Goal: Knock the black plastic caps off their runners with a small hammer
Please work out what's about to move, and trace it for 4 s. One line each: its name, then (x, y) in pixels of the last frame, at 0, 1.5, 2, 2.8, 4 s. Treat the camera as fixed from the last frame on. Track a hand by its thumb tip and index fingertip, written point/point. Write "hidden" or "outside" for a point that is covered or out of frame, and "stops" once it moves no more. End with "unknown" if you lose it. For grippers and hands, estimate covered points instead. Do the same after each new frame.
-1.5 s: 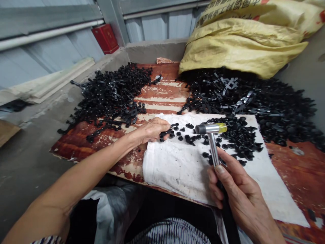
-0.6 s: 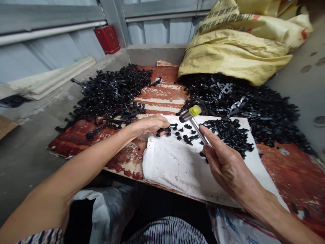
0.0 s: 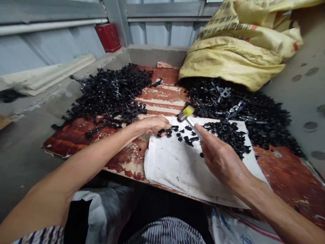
small hammer with yellow and black tips: (195, 128) (213, 156) (220, 162) (220, 162) (214, 146)
black plastic branched runner: (166, 131) (167, 150) (175, 139) stops
left hand: (172, 129)/(164, 132) (174, 144)/(170, 150) (176, 135)/(171, 140) stops
right hand: (205, 144)/(195, 121) (199, 156)/(198, 160) (209, 161)/(211, 167) (210, 162)/(211, 167) (214, 156)/(209, 133)

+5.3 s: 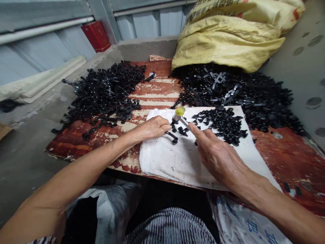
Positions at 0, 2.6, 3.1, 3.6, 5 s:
small hammer with yellow and black tips: (189, 127) (231, 144) (230, 150) (243, 151) (235, 150)
black plastic branched runner: hidden (174, 90) (200, 151) (206, 149) (174, 138)
left hand: (169, 128)/(162, 132) (178, 100)/(176, 97) (188, 157)/(193, 159) (190, 141)/(190, 131) (181, 131)/(173, 138)
right hand: (203, 144)/(188, 123) (225, 144)/(219, 145) (215, 149)/(216, 150) (230, 151)/(229, 152) (224, 151)/(221, 155)

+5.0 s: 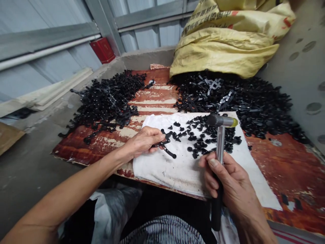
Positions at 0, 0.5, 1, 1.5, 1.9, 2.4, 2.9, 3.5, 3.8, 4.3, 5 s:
small hammer with yellow and black tips: (220, 156) (218, 156) (218, 156) (218, 156) (204, 154) (185, 133) (185, 133) (179, 136) (184, 138) (187, 143) (199, 154)
black plastic branched runner: (164, 144) (161, 142) (161, 141) (161, 141) (161, 141) (160, 140) (160, 140) (159, 141) (159, 141) (167, 156) (161, 131)
left hand: (170, 137)/(163, 143) (162, 135)/(159, 140) (162, 135)/(159, 140) (163, 134)/(160, 140) (162, 134)/(161, 139) (162, 135)/(158, 139) (162, 135)/(158, 139) (162, 136)/(158, 141) (161, 136)/(158, 142) (168, 147)/(164, 143) (165, 131)/(159, 132)
right hand: (208, 157)/(207, 161) (208, 157)/(208, 161) (209, 157)/(209, 161) (208, 157)/(207, 160) (200, 157)/(194, 154) (195, 152)/(182, 130) (194, 153)/(179, 129) (195, 155)/(179, 132) (188, 149)/(180, 135) (172, 145)/(181, 147) (188, 151)/(195, 155)

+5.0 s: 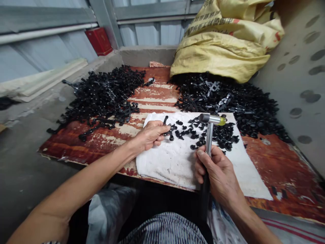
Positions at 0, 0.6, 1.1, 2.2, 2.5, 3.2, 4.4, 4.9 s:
small hammer with yellow and black tips: (208, 150) (210, 149) (211, 149) (200, 136) (192, 132) (190, 133) hidden (218, 162)
black plastic branched runner: (166, 129) (170, 129) (170, 129) (170, 129) (169, 128) (169, 129) (169, 147) (171, 148)
left hand: (170, 128)/(165, 129) (173, 128)/(168, 129) (174, 127)/(168, 129) (175, 129)/(168, 129) (175, 129)/(168, 130) (173, 129)/(167, 129) (172, 142)/(167, 147) (174, 142)/(169, 148)
right hand: (198, 148)/(203, 152) (200, 148)/(202, 151) (199, 149)/(202, 152) (208, 152)/(197, 129) (210, 153)/(194, 129) (209, 151)/(191, 131) unknown

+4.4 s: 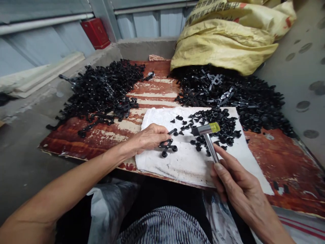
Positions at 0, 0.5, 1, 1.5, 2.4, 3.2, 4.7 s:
small hammer with yellow and black tips: hidden (218, 157) (218, 157) (213, 148) (203, 132) (212, 148) (226, 151)
black plastic branched runner: (168, 142) (170, 143) (170, 143) (170, 142) (168, 143) (181, 146) (178, 133)

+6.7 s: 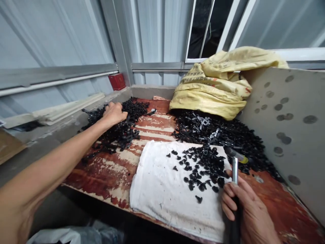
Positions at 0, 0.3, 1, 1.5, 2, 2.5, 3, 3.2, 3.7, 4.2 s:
small hammer with yellow and black tips: (235, 182) (231, 176) (235, 181) (246, 191) (240, 204) (234, 202) stops
black plastic branched runner: hidden hidden (171, 124) (224, 193) (209, 189) (171, 168) (166, 166) (165, 157) (171, 158) (169, 165)
left hand: (134, 117)/(127, 116) (173, 136)/(175, 135) (171, 128)/(170, 131) (203, 167)/(220, 167) (220, 174)/(207, 182) (176, 164)/(173, 170) (170, 159)/(169, 165) (168, 152)/(168, 157) (176, 155)/(175, 159) (175, 165)/(171, 167)
right hand: (227, 180)/(227, 175) (225, 176)/(222, 171) (227, 180)/(223, 174) (234, 187)/(236, 186) (221, 194)/(227, 200) (221, 195)/(225, 199) (222, 197)/(224, 199) stops

